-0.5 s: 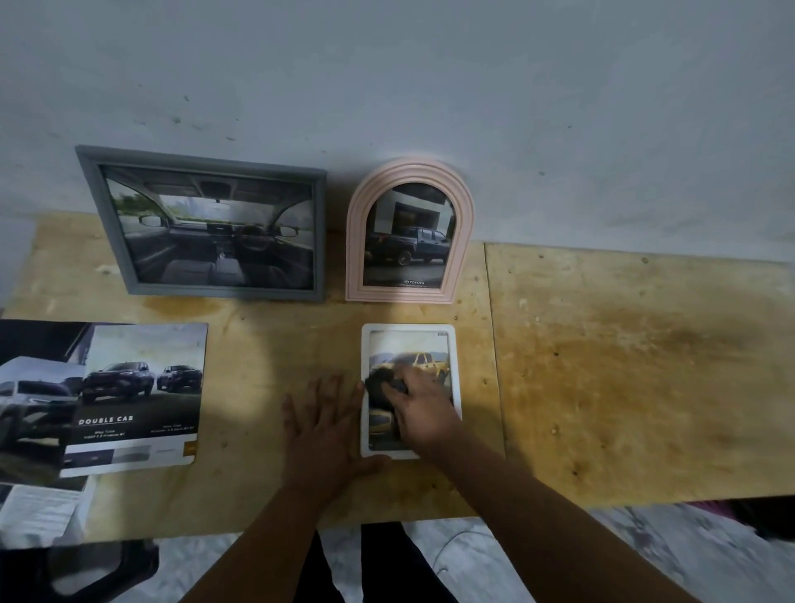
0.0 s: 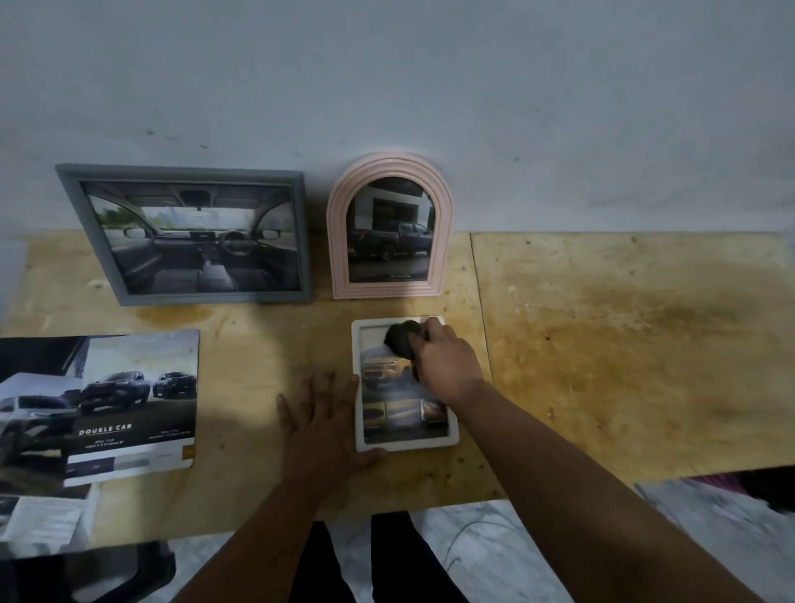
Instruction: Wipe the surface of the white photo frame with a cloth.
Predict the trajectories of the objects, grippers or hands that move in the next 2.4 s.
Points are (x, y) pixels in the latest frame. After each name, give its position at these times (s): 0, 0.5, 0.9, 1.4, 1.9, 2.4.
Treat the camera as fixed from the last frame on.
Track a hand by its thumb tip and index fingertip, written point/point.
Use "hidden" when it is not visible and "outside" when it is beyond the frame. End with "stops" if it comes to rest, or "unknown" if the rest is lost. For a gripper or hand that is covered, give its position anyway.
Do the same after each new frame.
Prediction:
white photo frame: (405, 384) (405, 384) (405, 384) (406, 386) (399, 374) (524, 244)
dark cloth: (405, 339) (403, 425) (479, 400) (503, 408) (522, 414) (522, 414)
left hand: (384, 450)/(348, 377) (385, 453)/(349, 383) (386, 451)/(349, 375) (392, 428)/(353, 381) (370, 382)/(360, 387) (523, 266)/(514, 252)
right hand: (416, 367)/(415, 337) (411, 444)/(407, 433) (495, 389)/(478, 385) (496, 399)/(510, 368) (423, 393)/(432, 374) (552, 256)/(568, 239)

